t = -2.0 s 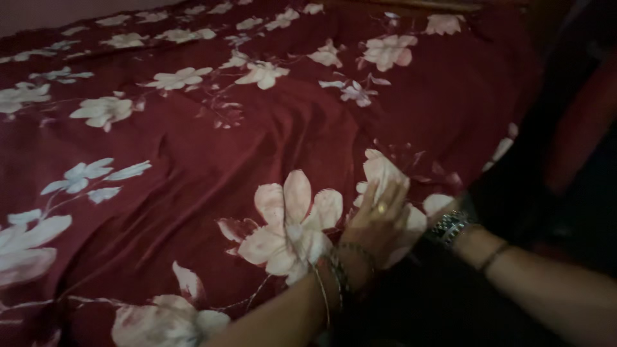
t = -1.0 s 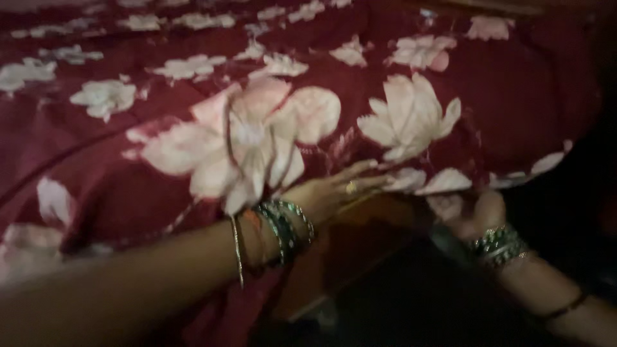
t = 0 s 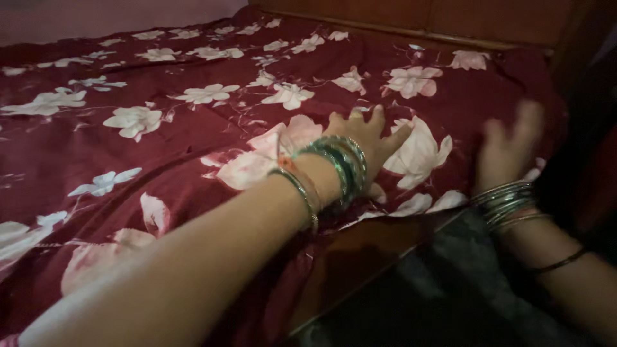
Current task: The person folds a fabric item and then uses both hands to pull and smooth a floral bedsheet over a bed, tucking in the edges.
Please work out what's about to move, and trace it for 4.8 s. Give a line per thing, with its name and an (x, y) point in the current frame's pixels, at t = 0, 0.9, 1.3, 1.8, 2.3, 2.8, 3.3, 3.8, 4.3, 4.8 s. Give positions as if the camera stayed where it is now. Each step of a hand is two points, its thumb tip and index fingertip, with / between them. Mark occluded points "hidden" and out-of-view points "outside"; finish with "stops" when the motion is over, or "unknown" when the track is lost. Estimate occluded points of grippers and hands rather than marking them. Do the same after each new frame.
maroon floral bedsheet: (265, 135) (255, 143) (252, 135) (240, 120) (254, 117) (259, 113) (268, 124) (217, 139) (216, 135) (250, 125)
left hand: (379, 203)/(410, 121) (362, 221)/(396, 189) (361, 222)/(387, 191) (295, 187)/(353, 171) (299, 214)/(346, 192) (273, 198)/(319, 181) (257, 161)/(256, 81) (253, 216)/(262, 166) (251, 217)/(258, 164) (369, 203)/(374, 106)
right hand: (495, 117)/(529, 95) (429, 194)/(452, 155) (437, 199)/(447, 154) (473, 120)/(483, 92) (479, 167)/(484, 125) (495, 137)/(509, 87) (492, 164)/(505, 118) (358, 144)/(365, 69) (380, 193)/(374, 135) (491, 154)/(496, 88)

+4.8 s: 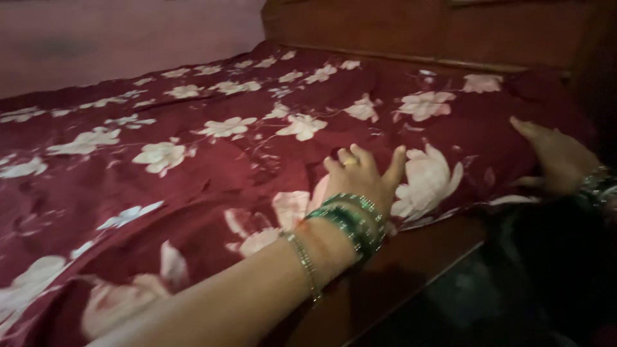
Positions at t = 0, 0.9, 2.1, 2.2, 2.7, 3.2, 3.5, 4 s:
maroon floral bedsheet: (280, 164) (294, 152) (297, 159) (296, 161) (273, 182) (214, 202) (215, 207) (217, 207)
left hand: (395, 237)/(395, 147) (419, 190)/(434, 149) (419, 184)/(427, 148) (418, 186)/(427, 150) (401, 208)/(414, 170) (175, 339)/(205, 290) outside/(227, 326) outside/(187, 334)
right hand: (516, 183)/(515, 120) (525, 152)/(530, 136) (535, 178)/(565, 168) (538, 177)/(565, 167) (428, 153)/(421, 137) (417, 160)/(412, 149) (341, 295)/(323, 266) (297, 334)/(274, 303)

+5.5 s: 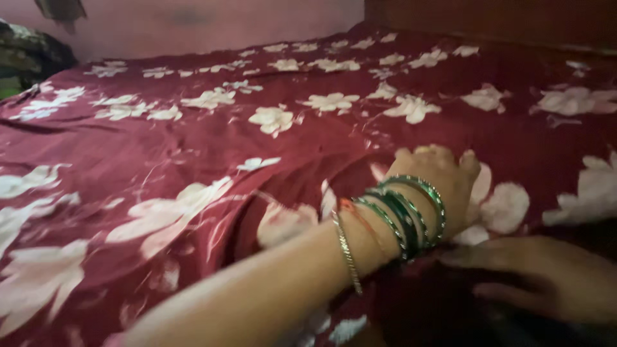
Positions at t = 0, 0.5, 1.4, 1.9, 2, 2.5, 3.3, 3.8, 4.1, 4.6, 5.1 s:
maroon floral bedsheet: (318, 159) (352, 133) (368, 138) (394, 130) (396, 125) (382, 115) (385, 127) (426, 107) (452, 114) (502, 111) (533, 87)
left hand: (486, 210)/(472, 149) (420, 158)/(402, 155) (442, 165)/(419, 153) (470, 155)/(452, 145) (475, 158)/(476, 151) (530, 151)/(504, 137) (538, 188)/(530, 154) (553, 170)/(531, 137) (560, 172)/(538, 142) (518, 146)/(491, 140) outside
right hand: (479, 291)/(445, 264) (444, 170)/(434, 166) (469, 156)/(459, 148) (478, 138)/(470, 138) (479, 134)/(471, 134) (477, 134)/(466, 132) (544, 158)/(530, 148) (574, 147)/(567, 127) (591, 144)/(582, 125) outside outside

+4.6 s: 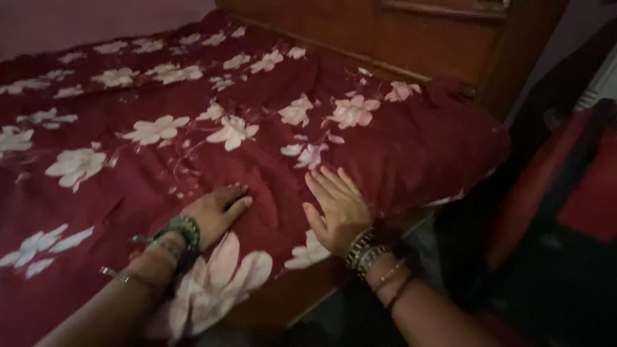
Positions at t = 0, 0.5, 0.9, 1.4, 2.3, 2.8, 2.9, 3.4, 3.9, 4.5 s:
maroon floral bedsheet: (227, 173) (253, 145) (253, 144) (263, 149) (264, 148) (260, 149) (259, 150) (261, 145) (250, 151) (246, 162)
left hand: (249, 201)/(245, 187) (345, 184)/(331, 154) (391, 141)/(374, 130) (388, 144)/(376, 131) (391, 143)/(378, 131) (389, 145)/(375, 134) (389, 145)/(376, 134) (373, 146)/(374, 145) (377, 144)/(370, 144) (360, 149)/(355, 153)
right hand: (309, 203)/(311, 173) (378, 165)/(373, 140) (428, 147)/(416, 131) (475, 140)/(458, 154) (478, 140)/(470, 140) (448, 114)/(487, 133) (452, 116)/(483, 133) (380, 141)/(380, 134) (435, 127)/(437, 116) (404, 141)/(409, 129)

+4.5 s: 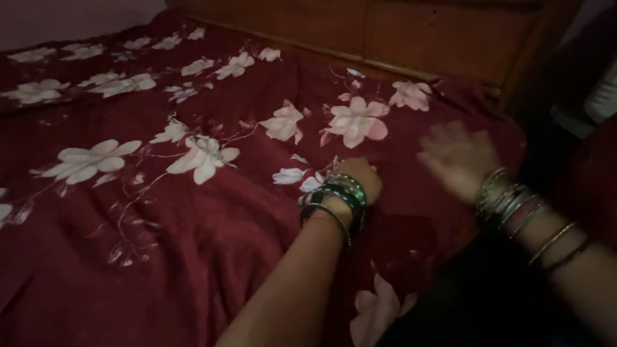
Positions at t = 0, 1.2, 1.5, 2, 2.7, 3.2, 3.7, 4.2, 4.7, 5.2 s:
maroon floral bedsheet: (222, 198) (142, 241) (129, 257) (130, 259) (156, 244) (155, 243) (169, 244) (151, 260) (141, 261) (149, 256)
left hand: (374, 171)/(365, 175) (408, 288)/(359, 210) (391, 325)/(362, 226) (397, 309)/(361, 224) (402, 309)/(368, 223) (403, 304)/(368, 223) (401, 304)/(362, 221) (400, 303)/(359, 220) (399, 303)/(362, 221) (398, 300)/(357, 220)
right hand: (429, 157)/(427, 140) (412, 171)/(421, 142) (387, 225)/(383, 187) (419, 199)/(419, 170) (465, 160)/(474, 149) (527, 156)/(506, 187) (515, 157)/(531, 162) (443, 201)/(434, 175) (471, 157)/(460, 140) (454, 163)/(451, 152)

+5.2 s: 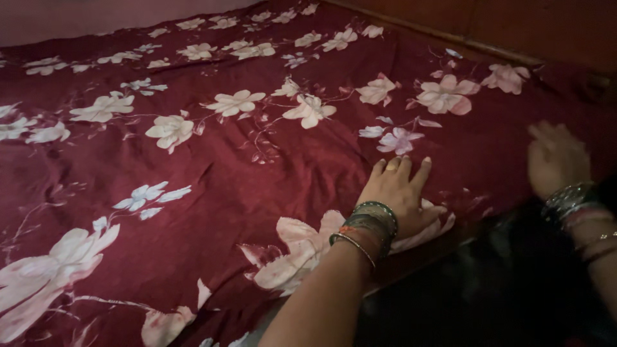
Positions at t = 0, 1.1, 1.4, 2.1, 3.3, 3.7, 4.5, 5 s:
maroon floral bedsheet: (280, 164) (284, 163) (282, 164) (284, 162) (272, 172) (272, 175) (274, 173) (281, 169)
left hand: (442, 212)/(424, 157) (438, 213)/(422, 161) (435, 211)/(421, 162) (435, 209)/(423, 166) (433, 208)/(415, 162) (412, 185)/(401, 163) (413, 185)/(402, 167) (421, 182)/(406, 169)
right hand: (532, 142)/(533, 133) (472, 144)/(482, 118) (434, 167)/(431, 148) (418, 178)/(413, 154) (549, 153)/(559, 136) (410, 182)/(404, 178) (420, 170)/(412, 160) (542, 139)/(554, 126)

